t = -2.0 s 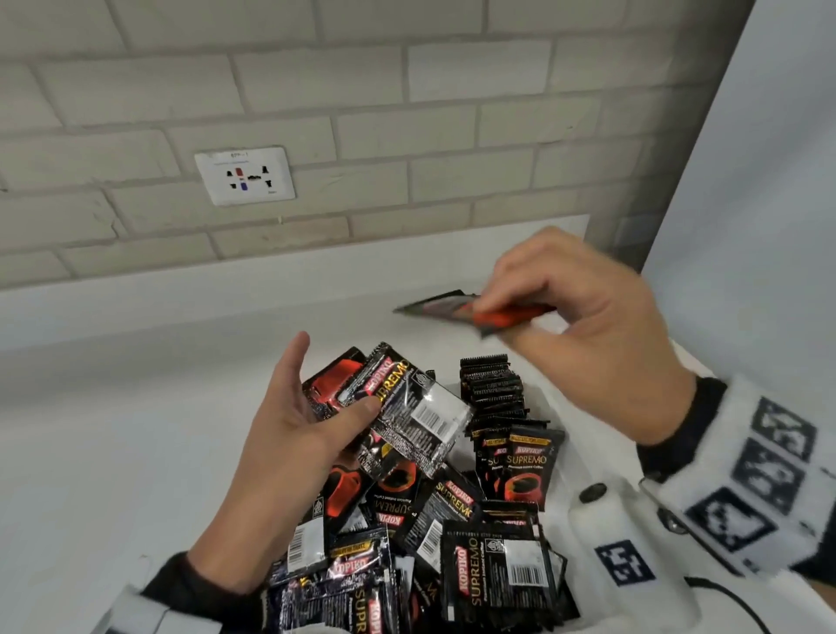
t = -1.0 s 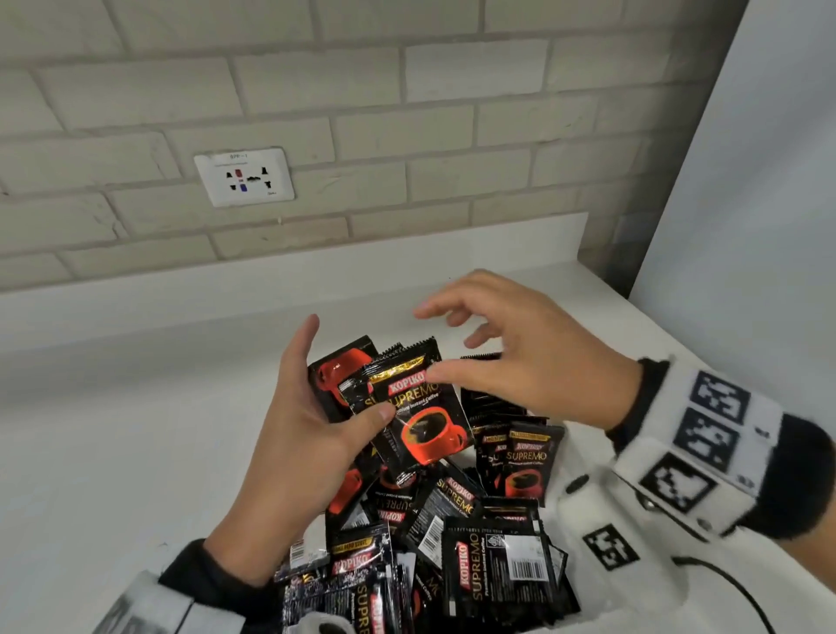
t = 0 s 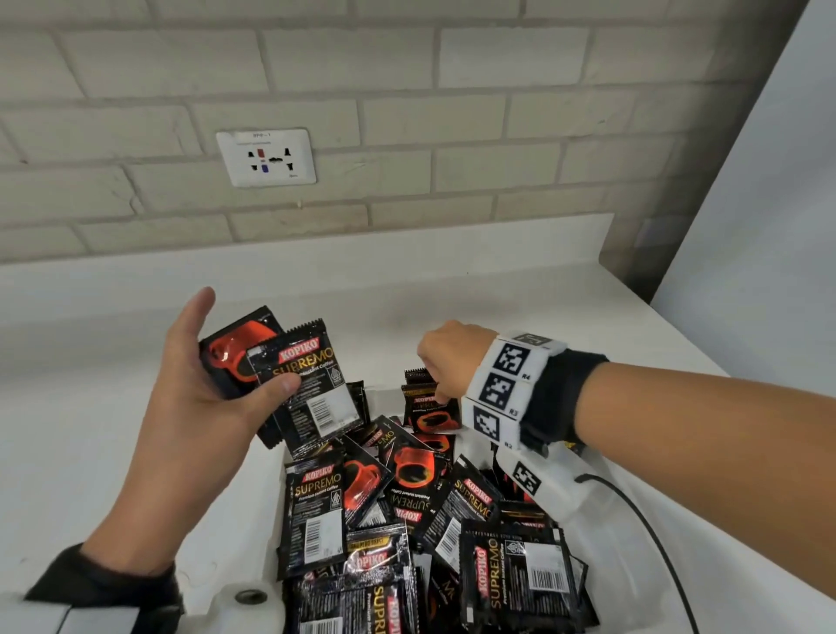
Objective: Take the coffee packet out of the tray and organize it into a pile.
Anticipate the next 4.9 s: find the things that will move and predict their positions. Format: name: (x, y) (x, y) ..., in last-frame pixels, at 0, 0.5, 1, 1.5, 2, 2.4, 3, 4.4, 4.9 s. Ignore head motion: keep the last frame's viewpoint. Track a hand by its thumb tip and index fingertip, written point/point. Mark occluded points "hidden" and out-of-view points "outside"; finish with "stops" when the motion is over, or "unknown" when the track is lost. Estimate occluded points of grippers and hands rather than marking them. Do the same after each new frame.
black Kopiko coffee packet: (307, 387) (344, 398) (385, 389) (440, 365) (403, 368) (407, 381) (447, 341) (434, 405) (430, 405)
black Kopiko coffee packet: (240, 356) (287, 370) (319, 359) (331, 367) (363, 381) (340, 377) (306, 382) (339, 391) (334, 395)
left hand: (294, 377)/(225, 283) (332, 389)/(278, 306) (373, 380)/(306, 294) (335, 349)/(302, 289) (410, 390)/(371, 317) (391, 413)/(375, 353) (291, 347)/(300, 343) (316, 361)/(310, 351) (319, 361)/(316, 352)
right hand: (436, 381)/(442, 369) (446, 377)/(462, 355) (377, 405)/(406, 401) (434, 384)/(441, 392) (388, 386)/(393, 394) (426, 349)/(405, 343) (446, 324)/(449, 310) (445, 424)/(445, 355) (432, 360)/(425, 354)

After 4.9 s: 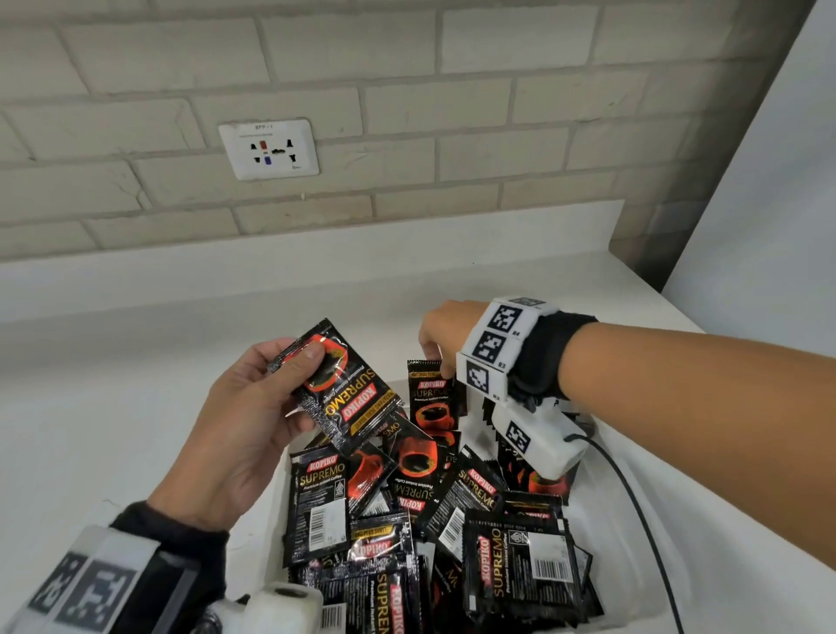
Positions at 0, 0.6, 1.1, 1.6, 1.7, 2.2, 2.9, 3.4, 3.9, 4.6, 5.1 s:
black Kopiko coffee packet: (336, 386) (376, 368) (449, 339) (455, 395) (455, 393) (440, 389) (438, 393) (443, 400) (451, 402) stops
left hand: (319, 352)/(317, 343) (354, 362)/(347, 335) (432, 389)/(414, 329) (441, 437)/(444, 326) (445, 427)/(446, 337) (431, 384)/(432, 356) (426, 389)/(421, 368) (429, 390)/(438, 355) (455, 411)/(452, 325) (432, 374)/(446, 348) (457, 391)/(478, 329)
right hand: (436, 351)/(429, 344) (441, 326)/(429, 309) (443, 314)/(448, 300) (448, 387)/(460, 367) (438, 382)/(452, 365) (444, 387)/(430, 349) (441, 365)/(441, 359) (507, 410)/(505, 405) (511, 537)/(467, 462) (487, 542)/(448, 475) (513, 595)/(466, 510)

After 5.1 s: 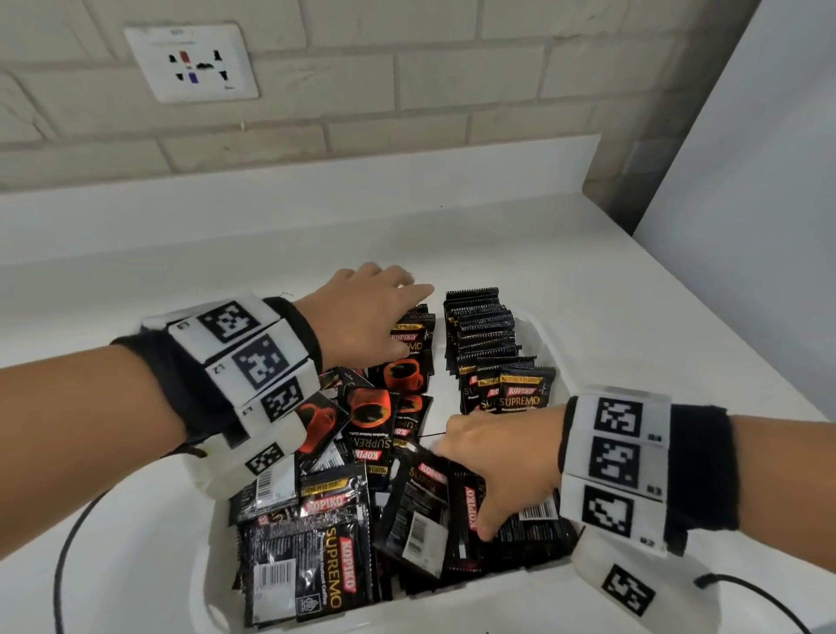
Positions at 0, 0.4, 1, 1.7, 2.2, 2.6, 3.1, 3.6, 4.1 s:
bunch of black coffee packets: (473, 520) (470, 523) (479, 511) (498, 520) (497, 518) (496, 505) (500, 505) (508, 500) (422, 311)
black Kopiko coffee packet: (525, 392) (525, 392) (525, 392) (525, 392) (525, 392) (535, 416) (526, 417) (528, 410) (528, 410)
left hand: (416, 339)/(439, 272) (455, 380)/(485, 318) (433, 523)/(469, 425) (513, 530)/(487, 422) (503, 516)/(500, 487) (504, 501)/(475, 456) (493, 488)/(483, 472) (503, 473)/(502, 471) (409, 329)/(412, 303)
right hand: (469, 536)/(427, 458) (478, 543)/(426, 461) (464, 536)/(413, 454) (559, 461)/(536, 474) (580, 471)/(541, 513) (554, 430)/(508, 456) (550, 403)/(502, 414) (562, 383)/(547, 387) (468, 348)/(459, 264)

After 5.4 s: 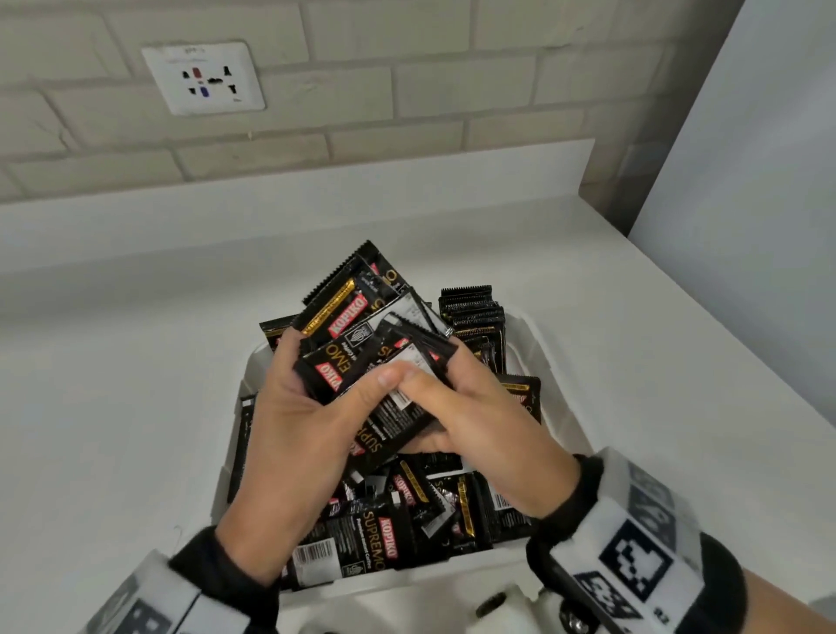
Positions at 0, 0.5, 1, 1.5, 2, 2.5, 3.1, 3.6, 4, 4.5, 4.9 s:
bunch of black coffee packets: (372, 356) (289, 341) (290, 342) (299, 340) (278, 349) (358, 356) (276, 373) (457, 439) (488, 419) (510, 394) (451, 381)
small stack of black coffee packets: (481, 507) (481, 507) (481, 523) (486, 514) (511, 446) (350, 315) (255, 332) (468, 414) (498, 398) (520, 366) (463, 340)
left hand: (424, 384)/(365, 326) (301, 347)/(279, 299) (300, 361)/(282, 305) (305, 352)/(293, 299) (284, 343)/(274, 314) (336, 325)/(345, 312) (276, 371)/(276, 338) (480, 443)/(481, 391) (499, 423)/(503, 380) (517, 396)/(519, 357) (465, 393)/(466, 361)
right hand: (388, 362)/(375, 341) (466, 450)/(466, 459) (451, 514)/(449, 472) (434, 517)/(473, 474) (516, 445)/(510, 416) (371, 349)/(385, 310) (460, 346)/(453, 322) (510, 432)/(481, 397) (524, 418)/(484, 398) (572, 353)/(497, 361) (568, 370)/(531, 361)

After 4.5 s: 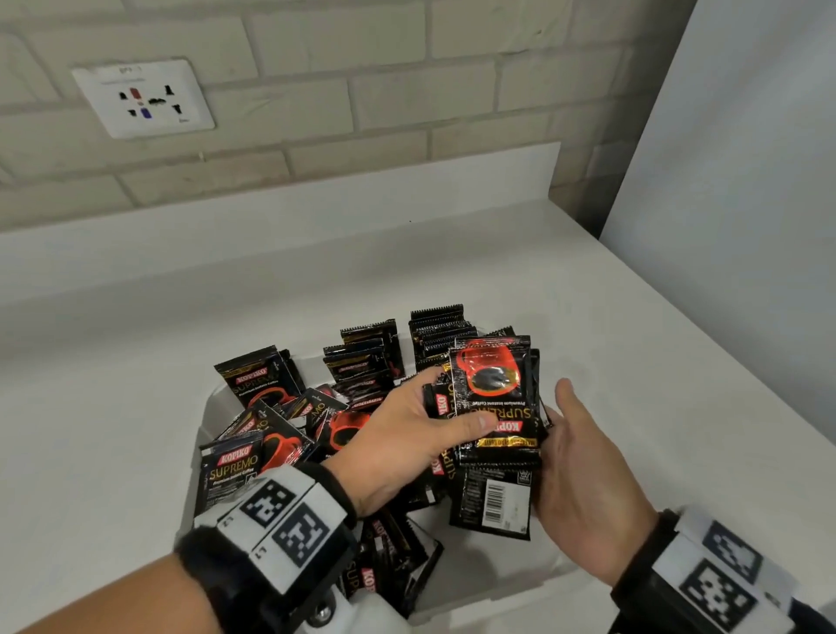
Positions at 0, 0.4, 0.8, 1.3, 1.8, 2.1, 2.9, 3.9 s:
bunch of black coffee packets: (486, 425) (419, 427) (310, 428) (409, 524) (497, 554) (495, 534) (492, 500) (354, 411)
small stack of black coffee packets: (494, 399) (423, 388) (297, 389) (426, 501) (511, 550) (512, 510) (504, 472) (352, 378)
black Kopiko coffee packet: (484, 457) (484, 457) (513, 468) (505, 468) (501, 452) hidden hidden (494, 508)
left hand: (494, 427)/(494, 384) (430, 446)/(436, 397) (285, 473)/(327, 415) (422, 539)/(433, 515) (493, 564)/(506, 540) (500, 540)/(509, 516) (498, 495)/(498, 464) (375, 452)/(374, 382)
right hand: (548, 376)/(471, 389) (544, 400)/(506, 388) (500, 457)/(462, 432) (497, 430)/(492, 407) (491, 438)/(510, 420) (488, 418)/(497, 419) (480, 394)/(456, 372) (497, 361)/(489, 347)

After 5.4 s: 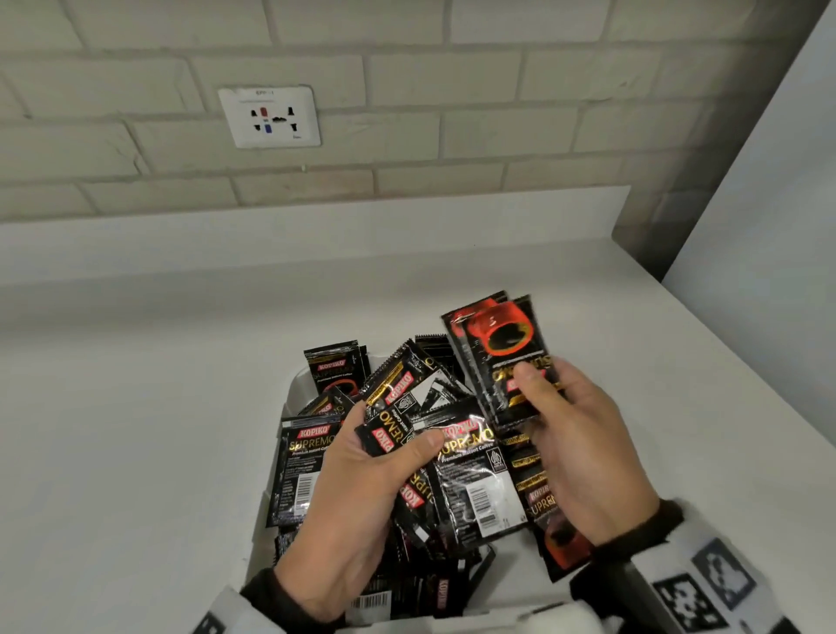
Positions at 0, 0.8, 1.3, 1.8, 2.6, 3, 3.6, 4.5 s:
bunch of black coffee packets: (438, 457) (431, 503) (368, 375) (377, 405) (414, 433) (375, 350) (282, 304) (284, 339)
small stack of black coffee packets: (503, 359) (457, 435) (369, 355) (415, 383) (433, 402) (411, 358) (465, 243) (445, 350)
left hand: (448, 448)/(423, 388) (419, 429)/(449, 437) (374, 368)/(383, 357) (390, 393)/(400, 387) (449, 436)/(446, 404) (415, 386)/(420, 365) (304, 328)/(310, 291) (304, 364)/(310, 327)
right hand: (518, 364)/(500, 358) (449, 412)/(424, 385) (394, 328)/(420, 306) (438, 364)/(445, 359) (427, 388)/(443, 358) (411, 332)/(382, 280) (469, 237)/(467, 216) (434, 336)/(421, 316)

